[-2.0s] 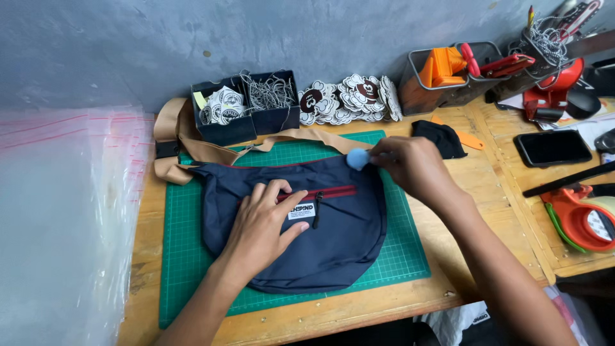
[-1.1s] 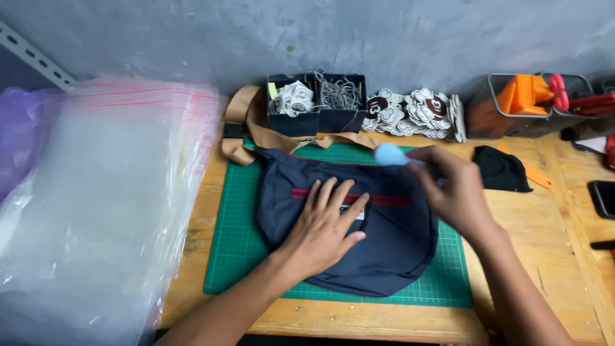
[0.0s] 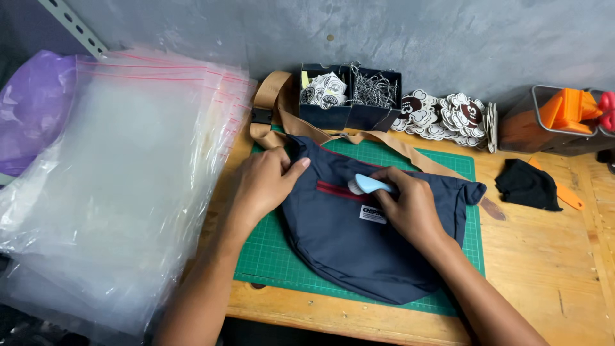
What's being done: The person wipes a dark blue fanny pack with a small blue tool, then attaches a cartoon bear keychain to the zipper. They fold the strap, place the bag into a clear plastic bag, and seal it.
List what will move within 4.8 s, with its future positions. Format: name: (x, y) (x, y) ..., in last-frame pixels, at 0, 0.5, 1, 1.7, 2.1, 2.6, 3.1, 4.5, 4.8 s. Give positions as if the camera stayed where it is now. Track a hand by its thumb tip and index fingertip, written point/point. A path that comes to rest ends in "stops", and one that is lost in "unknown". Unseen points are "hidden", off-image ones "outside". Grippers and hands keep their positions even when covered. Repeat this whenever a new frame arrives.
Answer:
navy fanny pack with tan strap: (373, 229) (379, 224) (386, 237) (371, 236) (384, 234) (375, 237) stops
small light blue brush: (379, 185) (398, 154) (532, 165) (464, 169) (472, 167) (482, 166) (326, 177) (396, 207) (392, 194)
left hand: (307, 163)/(286, 174) (336, 177)/(362, 147) (321, 162)/(308, 158) (302, 157)/(305, 149) (314, 175)/(315, 144) (304, 172)/(309, 155) (295, 176)/(295, 170) (314, 189)/(296, 184) (297, 187)/(282, 192)
right hand: (379, 194)/(372, 178) (369, 154)/(377, 130) (488, 176)/(508, 177) (453, 164)/(461, 186) (477, 165)/(471, 178) (490, 155)/(501, 191) (329, 181)/(330, 181) (399, 204)/(394, 202) (397, 197)/(396, 193)

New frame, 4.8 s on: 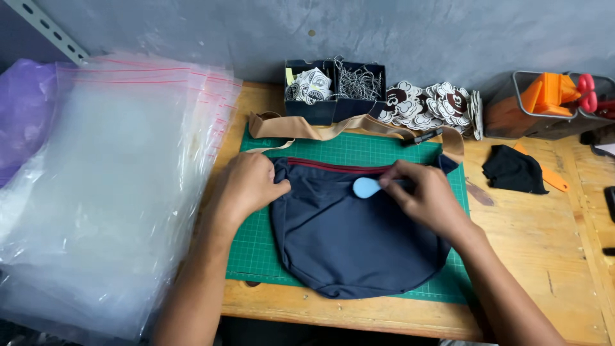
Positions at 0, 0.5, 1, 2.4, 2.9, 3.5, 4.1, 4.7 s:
navy fanny pack with tan strap: (360, 228) (368, 220) (367, 217) (365, 216) (365, 216) (365, 216) (365, 216) (351, 216)
small light blue brush: (379, 185) (323, 172) (334, 182) (372, 217) (435, 253) (464, 187) (488, 157) (460, 161)
left hand: (286, 183)/(270, 189) (281, 168)/(285, 173) (284, 162)/(288, 174) (325, 198)/(344, 192) (367, 244)/(366, 188) (347, 244)/(359, 191) (361, 234)/(355, 192) (274, 150)/(268, 151)
right hand: (384, 187)/(383, 183) (329, 175)/(330, 176) (339, 185)/(337, 183) (373, 221)/(374, 219) (442, 252)/(439, 255) (467, 184)/(462, 188) (491, 156)/(489, 164) (464, 165)/(463, 160)

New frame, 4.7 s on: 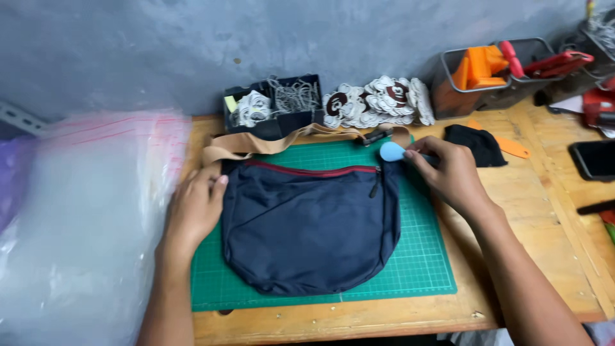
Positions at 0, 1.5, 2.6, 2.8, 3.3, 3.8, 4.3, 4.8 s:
navy fanny pack with tan strap: (309, 227) (328, 238) (334, 241) (324, 246) (323, 251) (327, 247) (326, 251) (323, 254)
small light blue brush: (404, 153) (250, 155) (258, 160) (292, 149) (429, 160) (429, 167) stops
left hand: (223, 178)/(220, 180) (248, 206)/(234, 163) (235, 178)/(238, 190) (222, 177)/(220, 194) (228, 182)/(211, 169) (291, 200)/(289, 191) (287, 199)/(280, 190) (291, 200)/(277, 203)
right hand: (410, 156)/(409, 150) (277, 149)/(278, 150) (279, 156)/(279, 155) (318, 144)/(318, 139) (439, 149)/(454, 167) (382, 181)/(390, 159) (386, 180)/(386, 158) (384, 173)/(381, 156)

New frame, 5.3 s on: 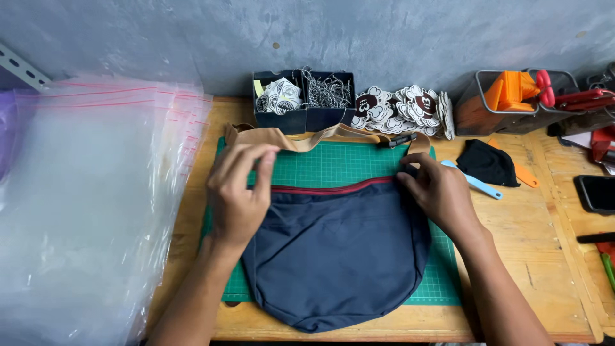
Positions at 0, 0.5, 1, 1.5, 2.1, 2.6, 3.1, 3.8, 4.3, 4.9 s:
navy fanny pack with tan strap: (336, 254) (337, 251) (298, 256) (364, 277) (353, 259) (352, 257) (342, 253) (345, 252) (342, 258) (346, 258)
left hand: (273, 151)/(280, 149) (174, 127)/(200, 159) (161, 130)/(181, 166) (248, 152)/(244, 159) (250, 146)/(245, 148) (288, 213)/(277, 204) (285, 202)/(264, 192) (275, 191)/(272, 180) (264, 203)/(255, 192) (271, 208)/(272, 193)
right hand: (404, 180)/(404, 164) (233, 227)/(256, 195) (243, 177)/(255, 163) (459, 182)/(448, 162) (429, 176)/(441, 170) (389, 188)/(385, 172) (402, 187)/(409, 181) (360, 198)/(359, 189) (337, 207)/(342, 193) (345, 206)/(351, 199)

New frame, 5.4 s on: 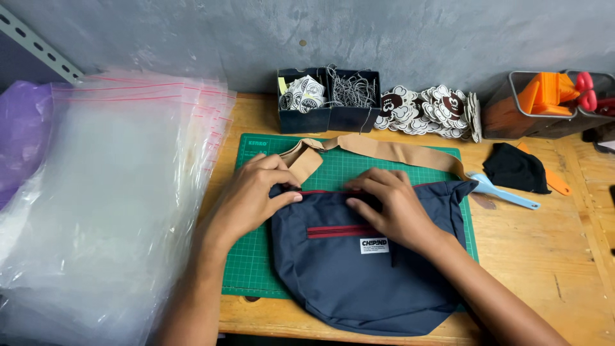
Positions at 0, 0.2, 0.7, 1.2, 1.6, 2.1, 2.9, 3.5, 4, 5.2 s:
navy fanny pack with tan strap: (367, 259) (368, 258) (366, 256) (356, 247) (348, 244) (347, 238) (338, 248) stops
thin keychain string: hidden hidden hidden hidden hidden hidden hidden (360, 102) (473, 91) (429, 187)
left hand: (295, 199)/(299, 189) (297, 198)/(301, 185) (293, 195)/(282, 168) (280, 190)/(272, 186) (270, 188)/(263, 184) (284, 186)/(291, 166) (414, 170)/(405, 174) (413, 177)/(413, 174) (411, 169)/(407, 178) (406, 163)/(405, 166)
right hand: (349, 203)/(346, 190) (299, 197)/(295, 190) (298, 179)/(303, 190) (352, 171)/(358, 172) (421, 176)/(427, 174) (447, 159)/(450, 157) (412, 145)/(418, 144) (367, 101)/(369, 95) (486, 80)/(488, 62) (439, 168)/(438, 166)

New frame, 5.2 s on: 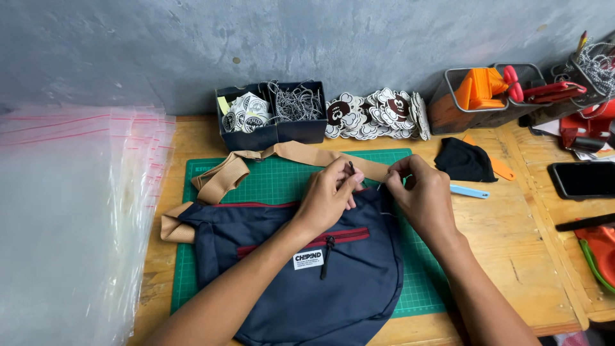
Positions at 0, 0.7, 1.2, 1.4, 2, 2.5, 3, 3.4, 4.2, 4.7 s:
thin keychain string: (386, 195) (395, 198) (395, 201) (390, 198) (374, 188) (370, 176) (380, 175) stops
cartoon bear tag: hidden hidden hidden hidden hidden hidden hidden hidden (443, 108) (424, 115)
left hand: (360, 175)/(360, 177) (362, 174)/(361, 175) (364, 174)/(363, 175) (363, 175)/(362, 175) (353, 178)/(352, 167) (360, 168)/(357, 163) (380, 186)/(377, 152) (378, 183)/(377, 179) (376, 177)/(379, 173) (376, 178)/(379, 174)
right hand: (393, 174)/(392, 172) (394, 179)/(390, 178) (390, 182)/(387, 181) (383, 183)/(382, 180) (381, 180)/(375, 176) (376, 178)/(371, 164) (385, 171)/(382, 166) (398, 153)/(398, 142) (455, 128)/(460, 109) (417, 142)/(432, 111)

